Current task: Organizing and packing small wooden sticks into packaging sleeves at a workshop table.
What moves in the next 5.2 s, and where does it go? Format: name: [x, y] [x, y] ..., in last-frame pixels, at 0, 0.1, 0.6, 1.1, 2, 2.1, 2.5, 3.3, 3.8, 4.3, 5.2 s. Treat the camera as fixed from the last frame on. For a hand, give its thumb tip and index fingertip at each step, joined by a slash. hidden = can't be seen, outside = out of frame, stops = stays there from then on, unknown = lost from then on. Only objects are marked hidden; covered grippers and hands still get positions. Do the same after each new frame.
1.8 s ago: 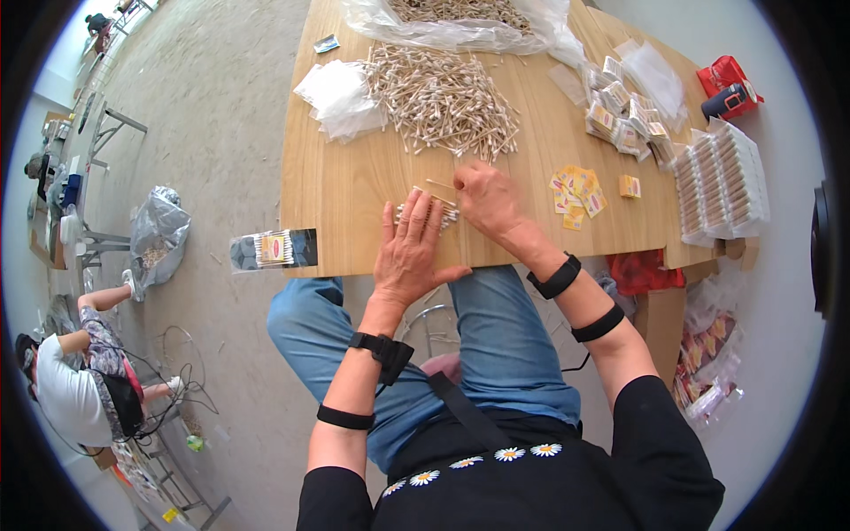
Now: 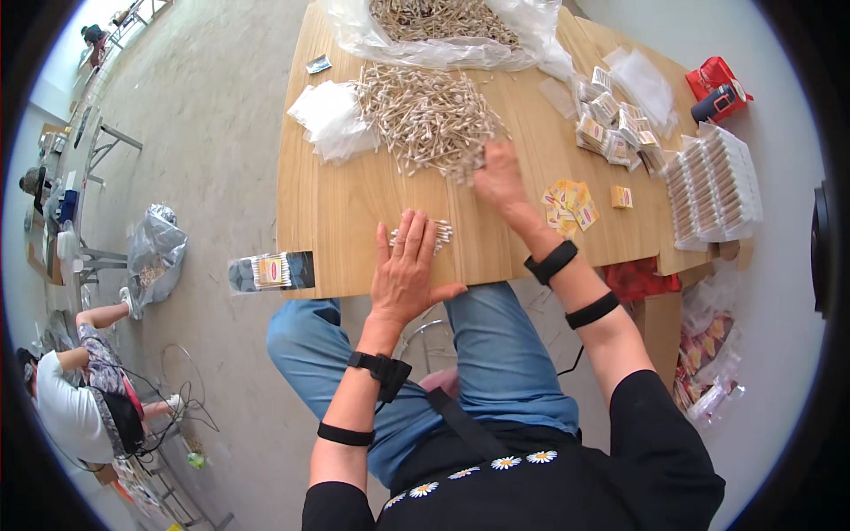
small bunch of wooden cotton swabs: hidden hidden hidden [422, 233] [408, 240] [399, 240] [388, 244] [375, 247] [374, 248] [381, 250] [380, 252]
right hand: [485, 163]/[488, 148] [454, 171]/[457, 157] [428, 180]/[423, 160] [477, 168]/[485, 131] [448, 276]/[443, 214] [441, 291]/[430, 223] [421, 290]/[406, 227] [393, 282]/[383, 228] [393, 272]/[385, 225] unknown

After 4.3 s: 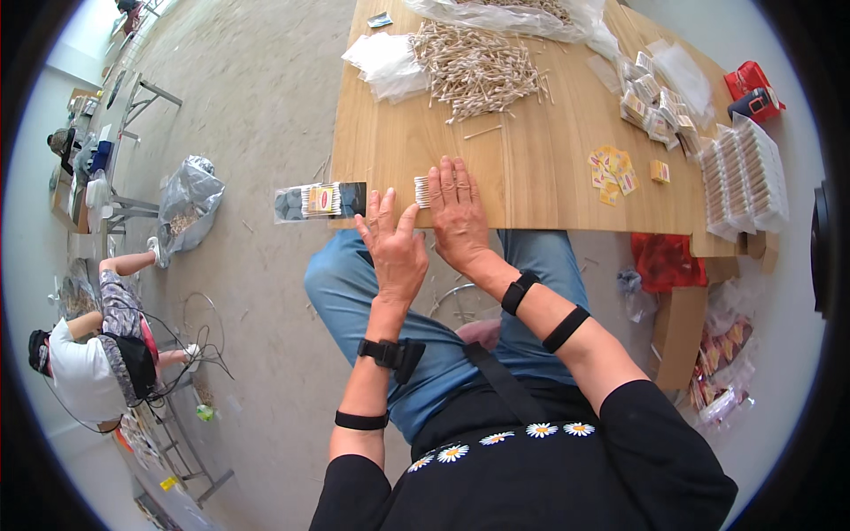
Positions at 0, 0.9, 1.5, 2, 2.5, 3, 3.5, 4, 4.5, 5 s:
small bunch of wooden cotton swabs: [433, 192] [431, 194] [432, 195] [430, 195] [429, 196] [427, 198] [424, 199] [420, 198] stops
left hand: [418, 237]/[415, 207] [412, 228]/[415, 205] [412, 219]/[415, 201] [412, 213]/[415, 198] [412, 207]/[417, 191] [410, 203]/[413, 187] [424, 245]/[408, 192] [421, 234]/[405, 185] [398, 221]/[391, 176] [393, 228]/[390, 179]

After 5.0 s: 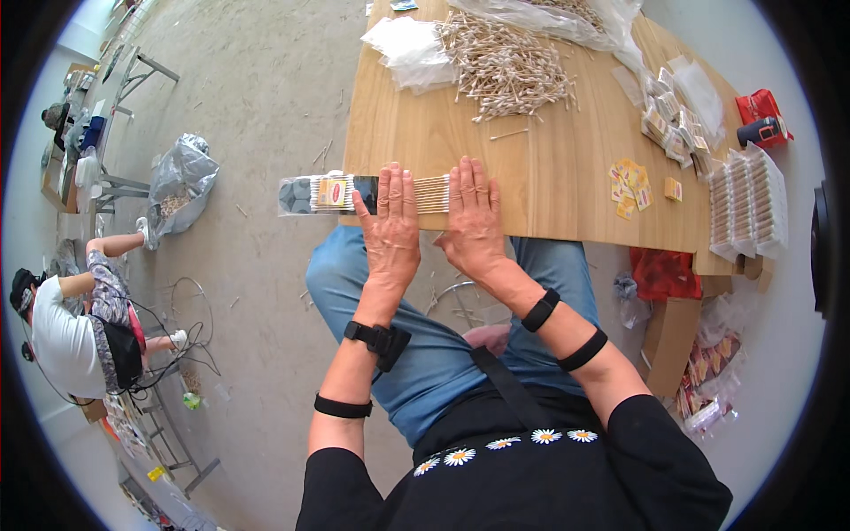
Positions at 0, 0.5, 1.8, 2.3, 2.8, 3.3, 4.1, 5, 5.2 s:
small bunch of wooden cotton swabs: [430, 194] [430, 195] [367, 194] stops
left hand: [404, 224]/[405, 174] [407, 246]/[382, 207] [325, 183]/[333, 181] stops
right hand: [440, 238]/[457, 170] [433, 238]/[424, 179] [374, 241]/[369, 172] [364, 227]/[372, 164] [362, 221]/[367, 166] [358, 221]/[366, 169] [378, 250]/[393, 171] [384, 240]/[397, 163] [377, 241]/[384, 166]

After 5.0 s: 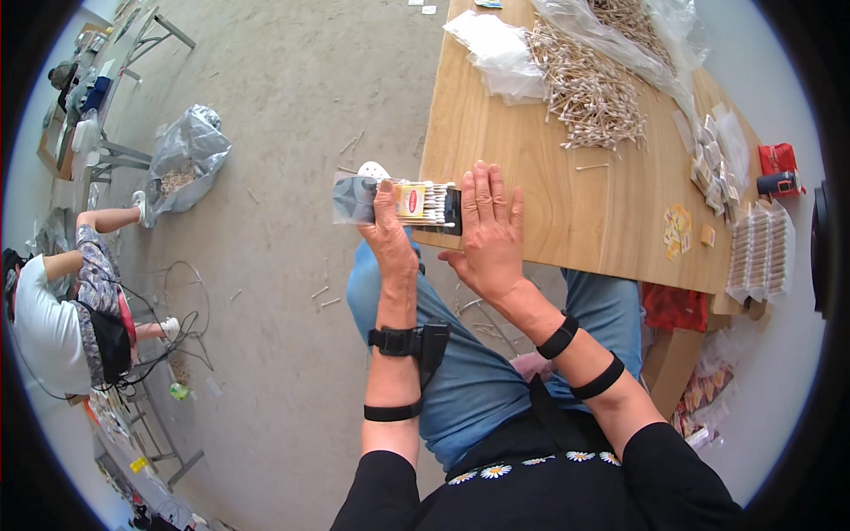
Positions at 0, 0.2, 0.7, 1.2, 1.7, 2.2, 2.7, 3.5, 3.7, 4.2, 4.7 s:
left hand: [383, 184]/[386, 183] [384, 185]/[388, 184] [373, 186]/[382, 185] [366, 186]/[370, 184] [367, 186]/[372, 185] [355, 192]/[363, 191] [362, 192]/[367, 191] [363, 178]/[363, 186] stops
right hand: [440, 257]/[471, 176] [431, 257]/[455, 176] [425, 254]/[450, 178] [421, 256]/[448, 180] unknown

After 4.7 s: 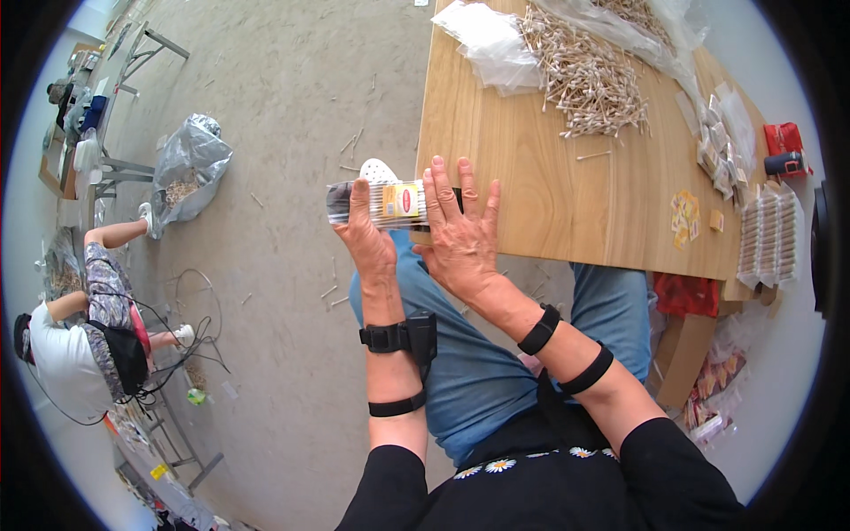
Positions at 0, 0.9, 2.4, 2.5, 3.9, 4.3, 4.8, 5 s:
small bunch of wooden cotton swabs: hidden hidden [540, 195] [541, 194] [550, 211] [557, 212] [564, 209] [565, 206]
left hand: [359, 181]/[361, 190] [395, 247]/[389, 249] [554, 241]/[537, 193] [554, 241]/[538, 193] [562, 265]/[561, 190] [575, 260]/[565, 193] [563, 225]/[572, 194] [567, 213]/[569, 203]
right hand: [417, 250]/[429, 176] [503, 154]/[528, 119] [565, 201]/[561, 194] [563, 195]/[560, 188] [581, 175]/[583, 170] [571, 177]/[575, 171] [574, 185]/[574, 184] [593, 166]/[592, 164]

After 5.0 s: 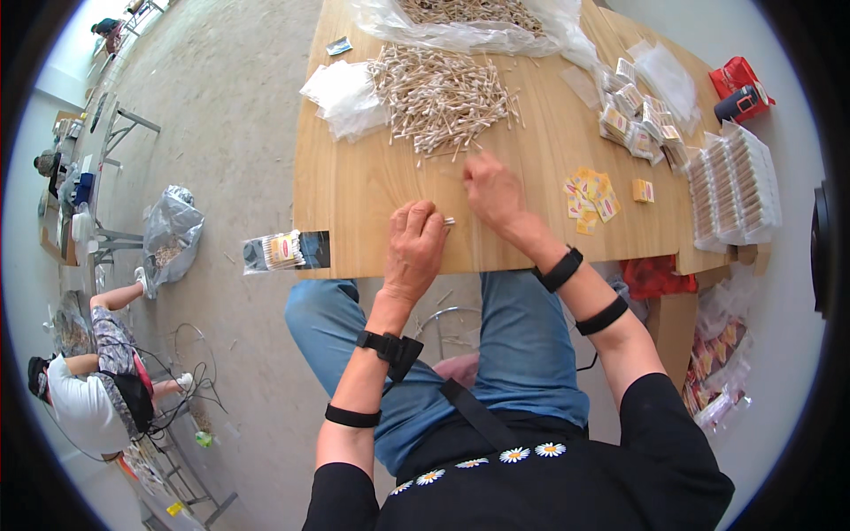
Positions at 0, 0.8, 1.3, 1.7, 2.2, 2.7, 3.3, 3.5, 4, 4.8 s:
right hand: [471, 176]/[470, 174] [451, 184]/[447, 182] [475, 138]/[474, 137] [446, 188]/[448, 183] [465, 189]/[459, 185] [451, 197]/[445, 197] [477, 183]/[474, 180] [493, 169]/[489, 167] [460, 192]/[458, 191] [503, 163]/[506, 165]

